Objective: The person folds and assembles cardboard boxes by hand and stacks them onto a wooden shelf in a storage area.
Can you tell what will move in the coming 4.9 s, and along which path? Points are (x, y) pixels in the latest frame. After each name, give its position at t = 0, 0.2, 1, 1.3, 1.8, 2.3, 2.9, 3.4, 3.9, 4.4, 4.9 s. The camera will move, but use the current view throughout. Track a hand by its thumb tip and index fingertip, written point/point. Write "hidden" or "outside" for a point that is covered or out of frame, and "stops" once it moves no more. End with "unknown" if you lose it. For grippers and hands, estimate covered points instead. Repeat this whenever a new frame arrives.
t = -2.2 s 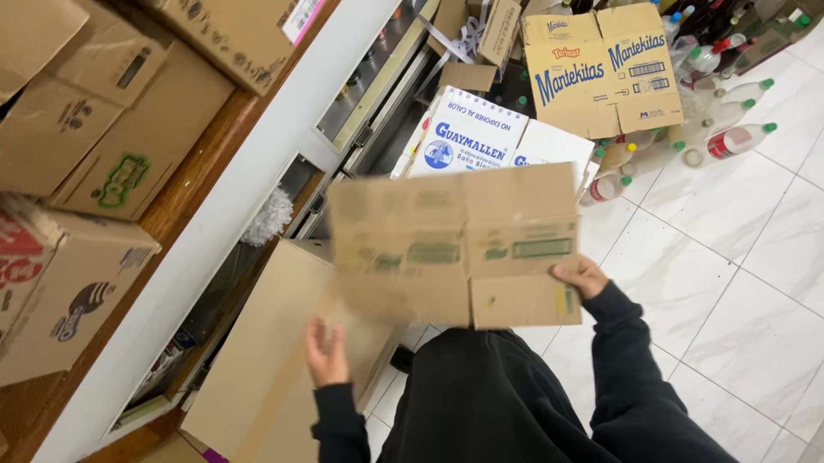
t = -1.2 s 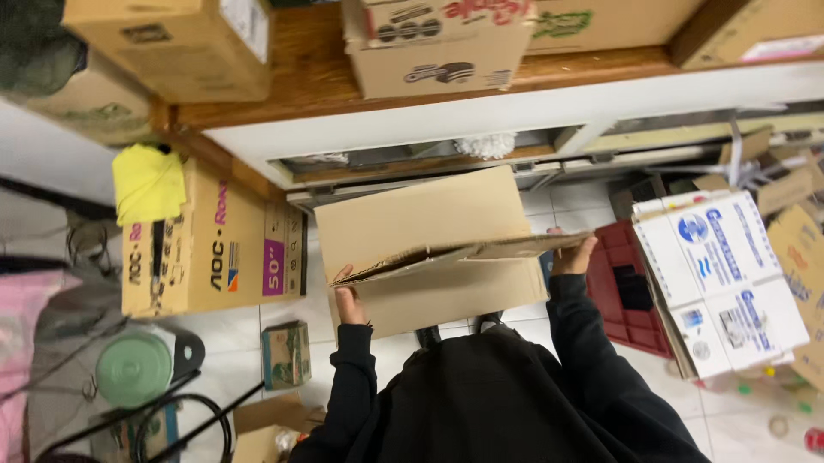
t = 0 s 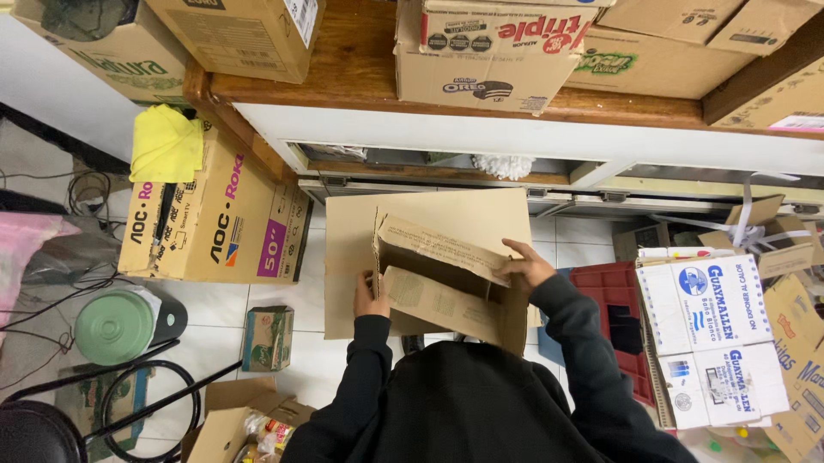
left hand: (378, 273)/(370, 269) (387, 289)/(375, 263) (460, 296)/(459, 258) (475, 267)/(470, 238) (481, 249)/(466, 234) (418, 283)/(424, 262) (419, 262)/(405, 232) (373, 249)/(383, 261) (423, 301)/(386, 272) (415, 297)/(395, 267) (470, 272)/(456, 240)
right hand: (509, 264)/(495, 267) (502, 253)/(490, 253) (475, 295)/(502, 251) (485, 304)/(492, 277) (477, 306)/(473, 292) (451, 325)/(457, 304) (478, 295)/(479, 284) (527, 256)/(520, 265) (512, 262)/(523, 243) (506, 266)/(496, 257) (489, 299)/(488, 263)

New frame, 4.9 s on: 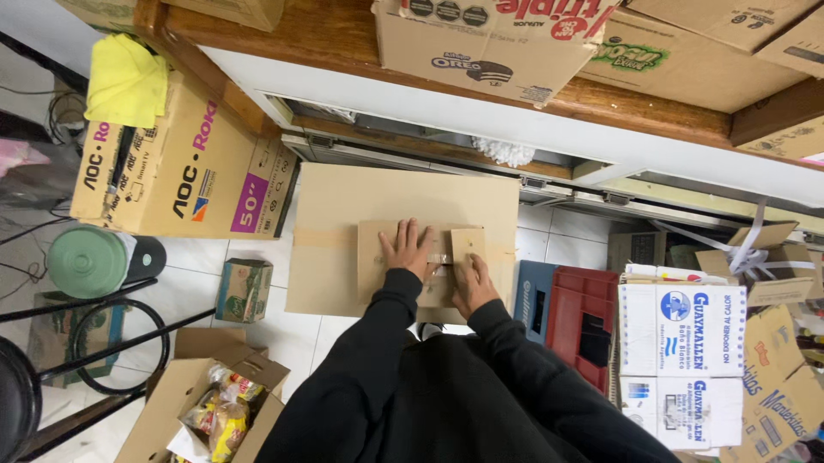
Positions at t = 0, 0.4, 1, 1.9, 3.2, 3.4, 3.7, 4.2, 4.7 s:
brown cardboard box with green print: (422, 265) (427, 256) (437, 259) (433, 245) (323, 80) (311, 84) (310, 63) (314, 36) outside
left hand: (438, 262)/(428, 226) (434, 217)/(423, 204) (409, 253)/(409, 230) (392, 252)/(368, 225) (253, 167)/(245, 121) (251, 166)/(245, 120) (249, 153)/(244, 113) (233, 82)/(246, 82) (291, 54)/(278, 42)
right hand: (454, 291)/(459, 255) (466, 298)/(459, 280) (424, 286)/(426, 262) (443, 299)/(461, 290) (381, 171)/(405, 131) (373, 170)/(399, 128) (375, 143)/(398, 107) (388, 86)/(407, 82) (373, 85)/(404, 76)

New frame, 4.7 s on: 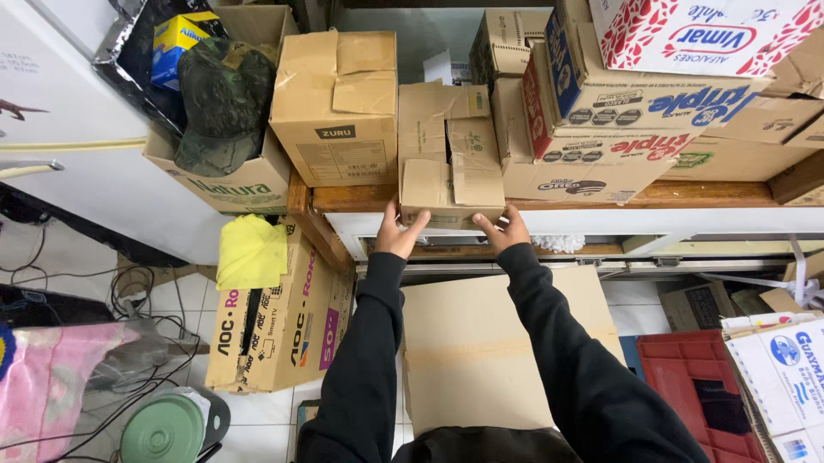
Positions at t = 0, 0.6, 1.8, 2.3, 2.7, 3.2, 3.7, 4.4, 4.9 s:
white Guaymallen box: (785, 383) (785, 383) (785, 383) (806, 410) (809, 418) (708, 381) (563, 345) (527, 327) (515, 340)
right hand: (475, 212)/(492, 201) (486, 210)/(497, 204) outside (785, 454)/outside outside outside/(744, 452) (628, 363)/(637, 345) (616, 290)/(616, 289) (599, 320)/(572, 289)

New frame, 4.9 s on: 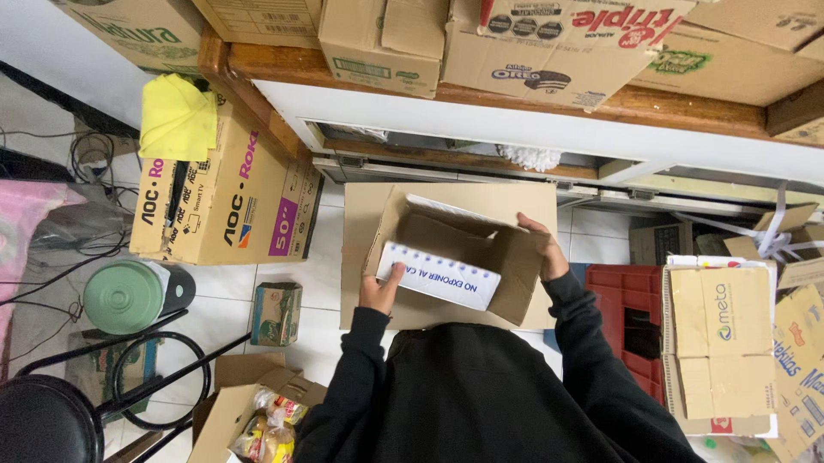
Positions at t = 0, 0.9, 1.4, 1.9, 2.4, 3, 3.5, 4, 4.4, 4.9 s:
white Guaymallen box: (453, 257) (466, 272) (466, 268) (467, 262) (458, 272) (467, 265) (477, 232) (467, 265) (462, 268) (456, 270)
left hand: (401, 264)/(376, 246) (448, 301)/(432, 249) (479, 274)/(484, 230) (491, 227)/(473, 205) (437, 263)/(440, 247) (431, 246)/(411, 219) (390, 226)/(413, 228) (445, 309)/(418, 249) (430, 287)/(409, 279) (468, 285)/(467, 251)
right hand: (538, 249)/(522, 215) (467, 274)/(459, 250) (482, 295)/(515, 246) (474, 299)/(470, 284) (442, 295)/(451, 277) (476, 279)/(489, 257) (577, 252)/(532, 253) (505, 266)/(525, 243) (517, 258)/(507, 240) (482, 281)/(492, 236)

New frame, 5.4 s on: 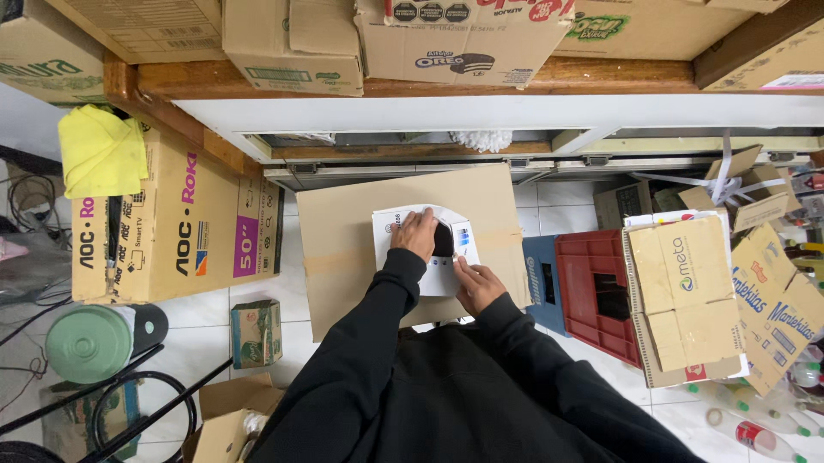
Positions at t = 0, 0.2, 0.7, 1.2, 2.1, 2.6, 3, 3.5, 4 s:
white Guaymallen box: (425, 251) (425, 248) (438, 258) (447, 256) (383, 240) (260, 83) outside outside outside
left hand: (440, 221)/(433, 208) (433, 214)/(428, 207) (420, 263)/(429, 247) (424, 247)/(412, 217) (355, 264)/(327, 243) (199, 175)/(166, 124) (254, 31)/outside (260, 14)/outside (314, 112)/(290, 87)
right hand: (459, 283)/(450, 258) (454, 287)/(445, 266) (432, 278)/(426, 258) (439, 291)/(443, 270) (400, 267)/(418, 237) (339, 184)/(356, 88) outside (340, 2)/outside (399, 176)/(401, 162)

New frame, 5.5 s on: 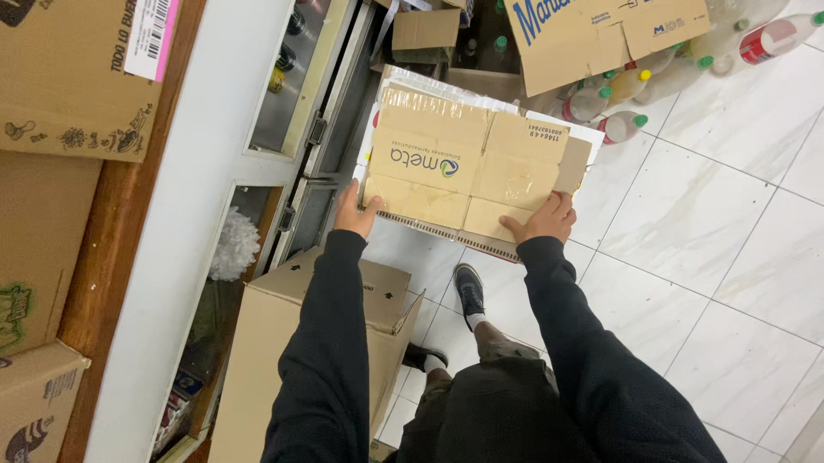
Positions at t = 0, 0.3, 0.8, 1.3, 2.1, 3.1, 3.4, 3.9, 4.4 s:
flattened brown Meta box: (466, 162) (474, 165) (519, 189) (527, 198) (517, 178) (501, 178) stops
white and yellow Escolar box: (431, 90) (431, 90) (431, 90) (388, 150) (279, 288) (294, 422) (287, 437) (283, 423) (272, 431)
left hand: (380, 201)/(357, 184) (393, 197)/(373, 189) (389, 200)/(384, 188) (379, 195)/(358, 191) (185, 375)/(164, 366) outside outside outside outside
right hand: (501, 218)/(552, 195) (529, 212)/(562, 208) (577, 229)/(596, 232) (587, 237)/(594, 232) (570, 223)/(577, 221) (337, 331)/(332, 313) (330, 342)/(322, 331) (289, 315)/(309, 289) (276, 322)/(292, 301)

